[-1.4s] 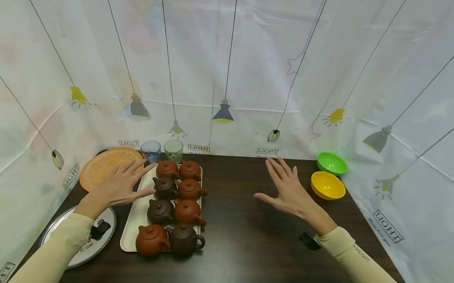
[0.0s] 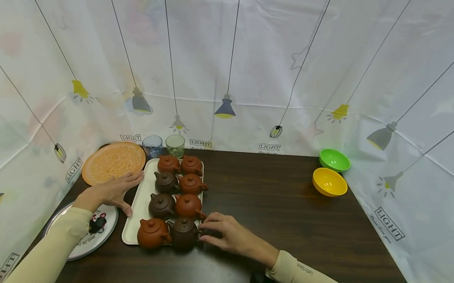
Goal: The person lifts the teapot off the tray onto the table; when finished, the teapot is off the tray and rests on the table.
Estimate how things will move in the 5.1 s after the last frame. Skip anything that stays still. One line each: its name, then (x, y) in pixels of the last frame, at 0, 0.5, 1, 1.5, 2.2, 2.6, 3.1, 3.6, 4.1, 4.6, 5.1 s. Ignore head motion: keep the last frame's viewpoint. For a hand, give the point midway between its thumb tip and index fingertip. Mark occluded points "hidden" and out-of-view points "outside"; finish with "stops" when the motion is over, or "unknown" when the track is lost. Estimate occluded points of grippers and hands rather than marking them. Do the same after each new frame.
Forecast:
dark brown clay teapot: (184, 234) (183, 234) (187, 228) (215, 183) (222, 163) stops
right hand: (208, 231) (204, 233) (211, 226) (236, 185) (241, 163) (240, 166) (240, 162) (230, 160) (188, 201) (174, 235) (173, 237)

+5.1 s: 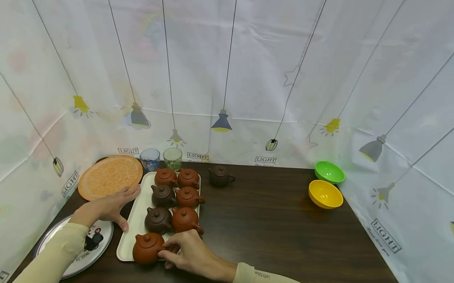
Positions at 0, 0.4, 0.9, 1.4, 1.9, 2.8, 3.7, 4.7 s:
red clay teapot: (148, 248) (147, 249) (165, 221) (223, 182) (249, 177) (244, 181) stops
right hand: (168, 250) (169, 244) (192, 218) (245, 185) (269, 178) (263, 180) (257, 167) (204, 223)

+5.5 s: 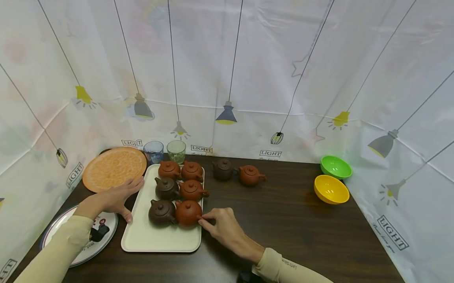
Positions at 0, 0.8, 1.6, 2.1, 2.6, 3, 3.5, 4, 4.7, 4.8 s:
red clay teapot: (188, 213) (224, 180) (281, 172) (277, 178) stops
right hand: (208, 217) (243, 186) (299, 177) (296, 181) (296, 182) (295, 181) (279, 168) (221, 182) (181, 217) (182, 216)

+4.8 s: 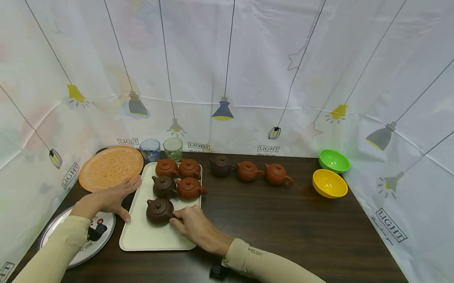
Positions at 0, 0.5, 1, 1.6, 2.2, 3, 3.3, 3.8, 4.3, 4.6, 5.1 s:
dark brown clay teapot: (160, 211) (159, 211) (160, 211) (202, 178) (217, 183) stops
right hand: (179, 214) (181, 212) (185, 209) (225, 178) (238, 180) (238, 184) (238, 184) (234, 172) (212, 178) (207, 186) (207, 186)

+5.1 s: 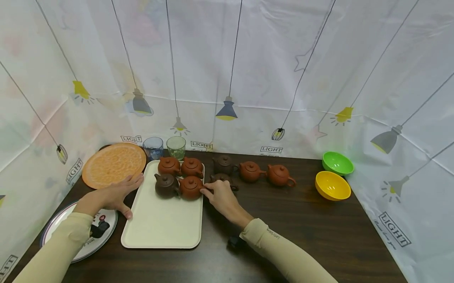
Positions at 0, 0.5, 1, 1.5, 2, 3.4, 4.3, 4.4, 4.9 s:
red clay teapot: (191, 187) (191, 187) (201, 181) (240, 179) (251, 185) (248, 191) stops
right hand: (210, 186) (210, 186) (222, 180) (260, 178) (270, 185) (268, 188) (205, 180) (197, 182) (183, 191)

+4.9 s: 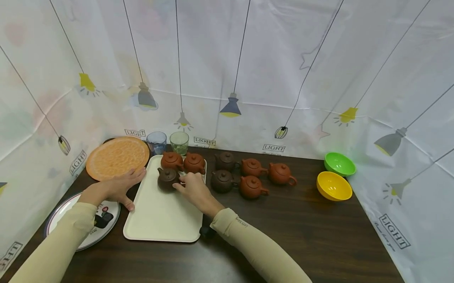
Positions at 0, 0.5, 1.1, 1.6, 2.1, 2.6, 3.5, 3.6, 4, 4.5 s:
dark brown clay teapot: (168, 180) (169, 180) (176, 178) (229, 176) (276, 186) (284, 190) (279, 191) stops
right hand: (185, 186) (187, 186) (196, 182) (248, 178) (295, 188) (301, 192) (297, 193) (298, 192) (301, 180) (269, 169)

